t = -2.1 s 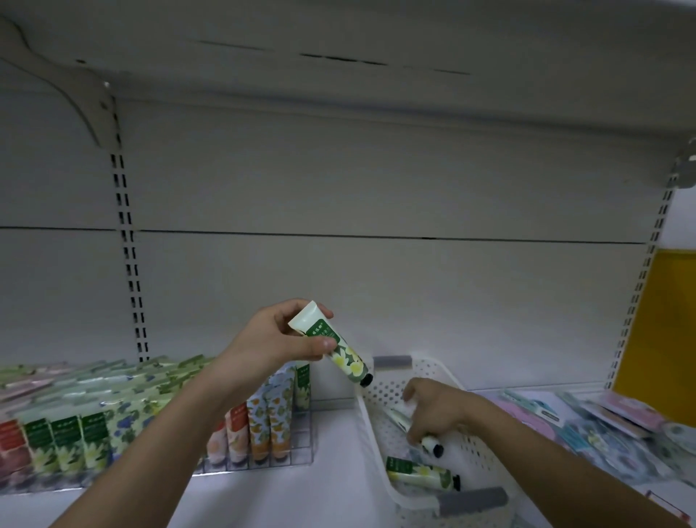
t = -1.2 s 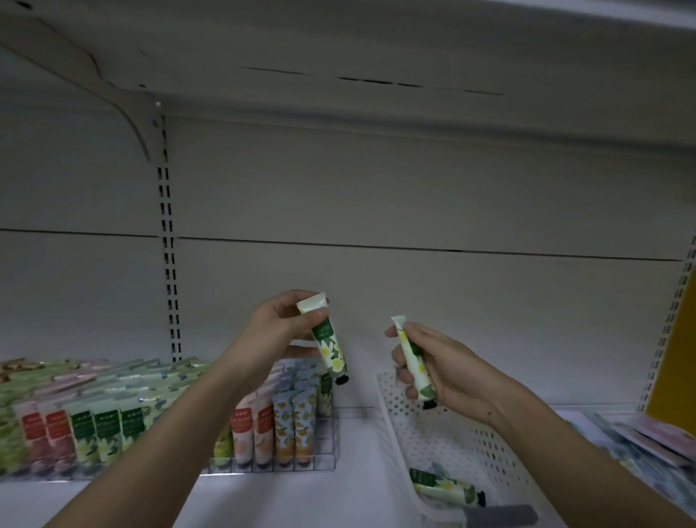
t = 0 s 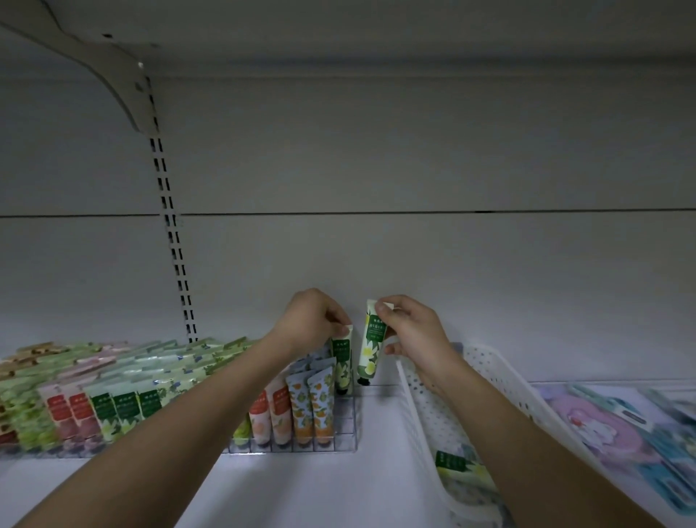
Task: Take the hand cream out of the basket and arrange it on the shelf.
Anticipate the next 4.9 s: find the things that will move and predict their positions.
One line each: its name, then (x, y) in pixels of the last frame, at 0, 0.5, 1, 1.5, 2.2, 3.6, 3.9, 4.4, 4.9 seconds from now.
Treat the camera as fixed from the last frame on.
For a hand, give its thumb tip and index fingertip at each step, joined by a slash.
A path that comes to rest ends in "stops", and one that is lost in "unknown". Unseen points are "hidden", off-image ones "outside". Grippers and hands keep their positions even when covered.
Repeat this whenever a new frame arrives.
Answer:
green and white floral hand cream tube: (341, 358) (344, 380) (338, 375) hidden hidden hidden hidden hidden hidden
green and white floral hand cream tube: (373, 341) (371, 342) (348, 363) (330, 388) (332, 401) (342, 406) (342, 406) hidden hidden
green and white floral hand cream tube: (464, 469) (464, 469) (464, 469) (464, 469) (464, 469) (470, 455) (454, 363) (385, 365) (346, 395)
left hand: (347, 330)/(347, 324) (341, 345)/(348, 338) (348, 506)/(365, 487) outside/(360, 484) outside/(359, 483) outside/(460, 444) (451, 422)/(422, 381) (381, 413)/(378, 379) (342, 524)/(338, 465)
right hand: (376, 304)/(370, 306) (376, 306)/(370, 306) (360, 327)/(358, 329) (344, 352)/(341, 351) (346, 363)/(336, 366) (471, 471)/(479, 455) (440, 384)/(448, 366) (390, 334)/(385, 340) (347, 368)/(343, 368)

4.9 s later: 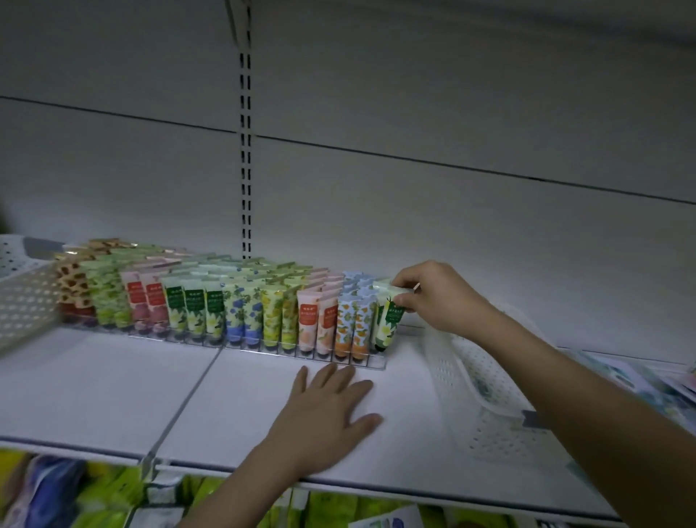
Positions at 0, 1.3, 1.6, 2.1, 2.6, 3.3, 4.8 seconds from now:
green and white floral hand cream tube: (389, 319) (382, 331) stops
left hand: (378, 414)/(371, 375) (353, 261)/(357, 261) (350, 268)/(356, 266) (349, 273)/(360, 271) (361, 272)/(360, 272) (356, 271)/(357, 269) (360, 277)/(363, 279)
right hand: (395, 296)/(390, 296) (369, 269)/(364, 267) (366, 274)/(361, 276) (372, 262)/(366, 264) (382, 278)/(382, 278) (374, 276)/(372, 275) (383, 288)/(377, 284)

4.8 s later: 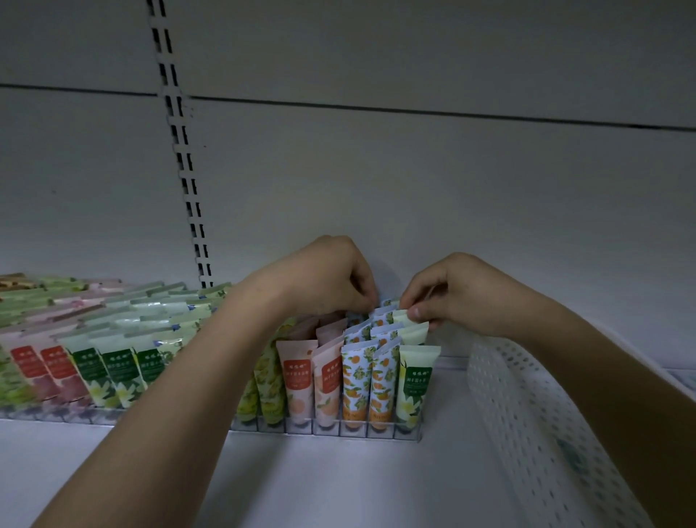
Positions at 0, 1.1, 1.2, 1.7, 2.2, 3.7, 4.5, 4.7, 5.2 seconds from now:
left hand: (372, 303)/(378, 305) (354, 318)/(360, 319) (359, 320)/(364, 321) (353, 317)/(365, 323) (374, 323)/(379, 322) (377, 343)/(380, 342) (343, 314)/(360, 295) (290, 318)/(304, 308) (289, 336)/(301, 330)
right hand: (408, 316)/(400, 313) (393, 309)/(391, 310) (389, 316)/(387, 318) (383, 320)/(388, 326) (417, 330)/(412, 327) (418, 352)/(416, 353) (424, 313)/(416, 310) (412, 299)/(406, 302) (322, 345)/(310, 335)

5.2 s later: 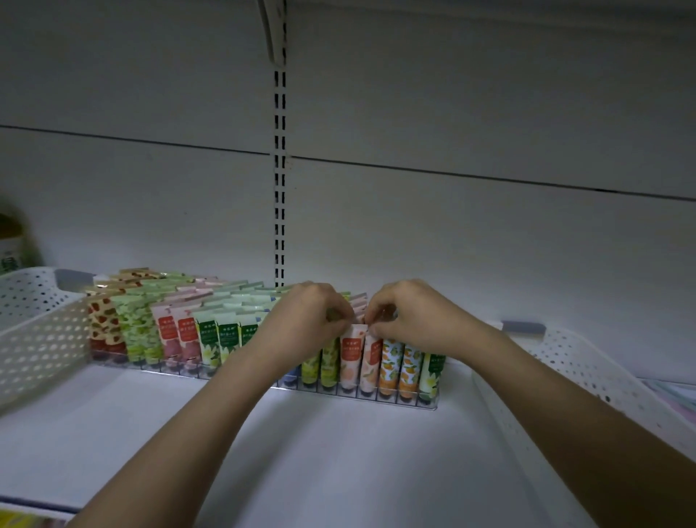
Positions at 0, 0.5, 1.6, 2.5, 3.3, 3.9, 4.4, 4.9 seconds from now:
left hand: (349, 321)/(357, 317) (351, 322)/(361, 320) (357, 308)/(361, 312) (348, 290)/(352, 291) (350, 301)/(359, 301) (360, 310)/(362, 309) (348, 313)/(360, 310) (353, 311)/(363, 308)
right hand: (372, 328)/(363, 321) (373, 328)/(367, 321) (370, 314)/(371, 316) (384, 290)/(382, 293) (375, 304)/(373, 305) (376, 309)/(374, 311) (373, 315)/(373, 316) (372, 317)/(371, 316)

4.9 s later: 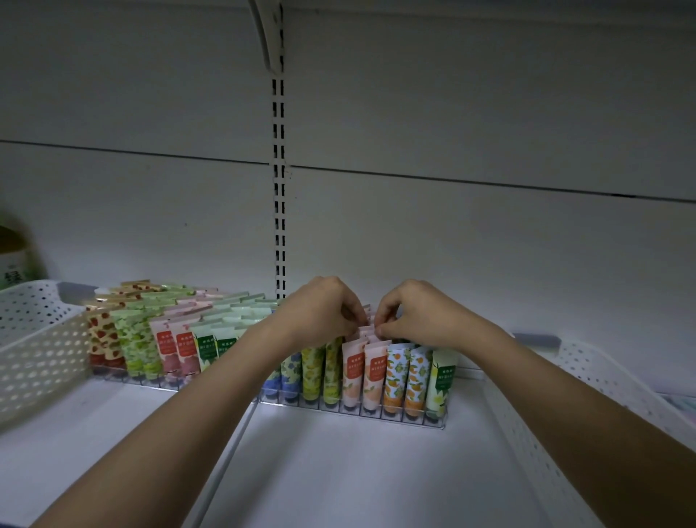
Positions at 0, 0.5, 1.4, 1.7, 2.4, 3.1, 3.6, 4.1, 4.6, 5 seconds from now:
left hand: (355, 325)/(366, 321) (350, 303)/(356, 304) (364, 306)/(369, 308) (366, 307)/(370, 309) (352, 303)/(366, 301) (356, 305)/(366, 302) (363, 317)/(370, 316) (358, 313)/(369, 312) (319, 319)/(325, 322) (305, 335)/(319, 328)
right hand: (376, 331)/(374, 330) (388, 302)/(383, 305) (392, 305)/(381, 307) (399, 305)/(386, 305) (378, 307)/(370, 308) (377, 306)/(371, 306) (382, 317)/(377, 319) (379, 313)/(375, 315) (336, 330)/(331, 328) (327, 336)/(323, 331)

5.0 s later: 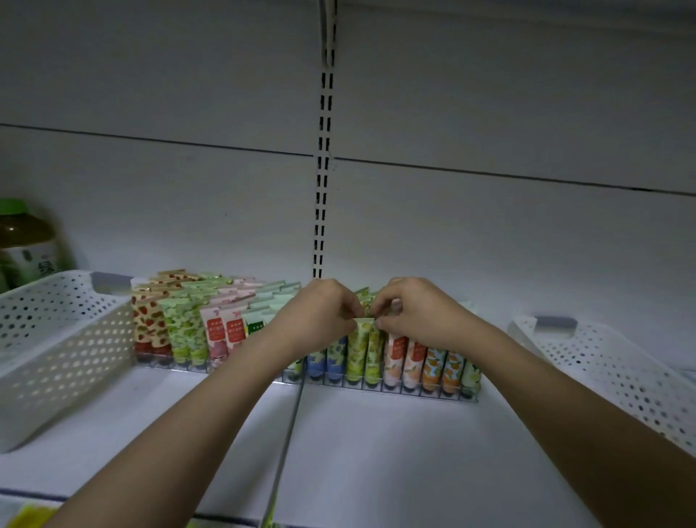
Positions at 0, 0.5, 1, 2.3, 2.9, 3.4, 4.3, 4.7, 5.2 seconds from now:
left hand: (353, 320)/(365, 313) (358, 319)/(364, 316) (357, 278)/(360, 277) (368, 301)/(370, 305) (355, 284)/(359, 286) (358, 295)/(363, 297) (359, 285)/(362, 287) stops
right hand: (374, 321)/(369, 315) (380, 322)/(377, 321) (390, 287)/(390, 289) (378, 306)/(374, 308) (388, 288)/(384, 289) (377, 298)/(375, 300) (379, 286)/(374, 288) stops

